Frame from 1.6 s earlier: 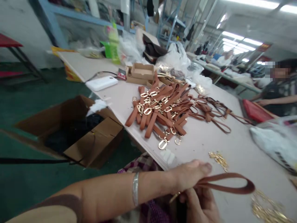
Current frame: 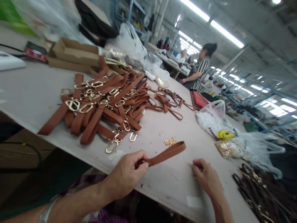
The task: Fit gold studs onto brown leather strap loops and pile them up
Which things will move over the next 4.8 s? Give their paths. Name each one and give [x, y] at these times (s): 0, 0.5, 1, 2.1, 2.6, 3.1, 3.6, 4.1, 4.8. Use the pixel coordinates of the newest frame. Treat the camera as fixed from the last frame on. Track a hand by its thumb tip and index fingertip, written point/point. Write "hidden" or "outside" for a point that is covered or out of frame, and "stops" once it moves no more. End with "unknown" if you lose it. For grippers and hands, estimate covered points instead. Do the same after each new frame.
brown leather strap loop with gold clasp: [162, 155] [161, 152] [161, 154] [171, 181] hidden hidden hidden hidden hidden
brown leather strap loop with gold clasp: hidden hidden hidden hidden hidden [132, 127] [146, 154] [149, 150] [163, 162]
left hand: [148, 164]/[148, 170] [149, 164]/[154, 164] [144, 167]/[152, 165] [150, 199]/[152, 196] [127, 138]/[132, 139] [134, 129]/[136, 127] [132, 146]/[134, 145] [134, 147]/[134, 148] [155, 180]/[165, 174]
right hand: [193, 164]/[192, 163] [155, 166]/[155, 165] [154, 169]/[154, 169] unknown

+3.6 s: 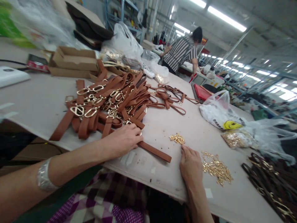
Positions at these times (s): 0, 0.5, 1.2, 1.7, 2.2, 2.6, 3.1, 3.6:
brown leather strap loop with gold clasp: [152, 151] [155, 146] [169, 157] [177, 164] [161, 148] [168, 150] [172, 163] [177, 163]
small gold stud post: hidden hidden hidden hidden [156, 158] [160, 163] [164, 167] [163, 167]
small gold stud cap: hidden hidden hidden hidden hidden hidden [185, 174] [164, 172]
left hand: [138, 144]/[140, 143] [140, 144]/[140, 146] [163, 174]/[172, 169] [159, 181]/[168, 175] [159, 166]/[160, 164] [161, 169]/[164, 167] [161, 168]/[162, 169] [158, 169]/[164, 172]
right hand: [183, 151]/[181, 146] [189, 154]/[189, 154] [166, 173]/[163, 171] [165, 178]/[169, 180] [211, 173]/[211, 170] [208, 172]/[205, 168] [188, 178]/[191, 176] [168, 177]/[167, 180]

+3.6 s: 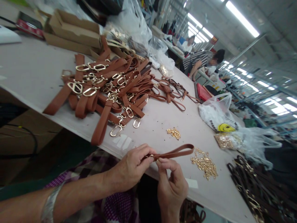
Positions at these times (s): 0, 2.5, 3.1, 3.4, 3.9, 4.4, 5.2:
brown leather strap loop with gold clasp: [103, 122] [85, 121] [125, 133] [138, 140] [145, 151] [148, 158] [147, 157]
left hand: [153, 157]/[158, 160] [116, 106]/[110, 101] [132, 137]/[135, 132] [144, 143]/[149, 141] [149, 155]/[159, 154] unknown
right hand: [161, 165]/[160, 168] [182, 170]/[181, 164] [169, 132]/[166, 132] [161, 144]/[159, 144] [152, 155]/[149, 155] [161, 160]/[164, 163] [194, 157]/[191, 153]

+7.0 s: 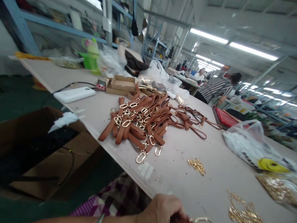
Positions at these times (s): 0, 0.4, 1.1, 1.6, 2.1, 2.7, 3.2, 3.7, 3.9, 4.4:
brown leather strap loop with gold clasp: [121, 134] [121, 134] [126, 130] [151, 136] [175, 161] [186, 176] [184, 179] [183, 172] [184, 174] [184, 175]

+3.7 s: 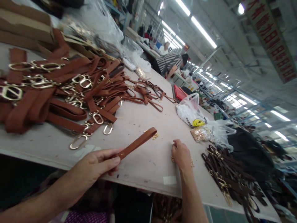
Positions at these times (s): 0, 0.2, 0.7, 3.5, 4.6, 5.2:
left hand: [122, 158]/[125, 153] [124, 161]/[125, 157] [121, 161]/[121, 162] unknown
right hand: [175, 146]/[173, 142] [175, 144]/[173, 140] [135, 162]/[139, 158] [151, 144]/[150, 139] [156, 142]/[154, 144] [157, 145]/[154, 146]

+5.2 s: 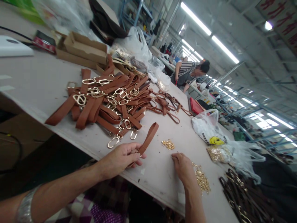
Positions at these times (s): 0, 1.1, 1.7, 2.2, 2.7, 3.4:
brown leather strap loop with gold clasp: [146, 142] [157, 152] [159, 157] [158, 155] [155, 144] [163, 152]
left hand: [144, 155]/[146, 152] [151, 165]/[159, 162] [151, 167]/[159, 162] [152, 165]/[155, 157] [149, 158]/[150, 159] [149, 163]/[151, 162]
right hand: [174, 156]/[170, 157] [153, 164]/[152, 163] [153, 167]/[155, 168] [181, 166]/[183, 162] [190, 163]/[187, 161] [154, 165]/[154, 165]

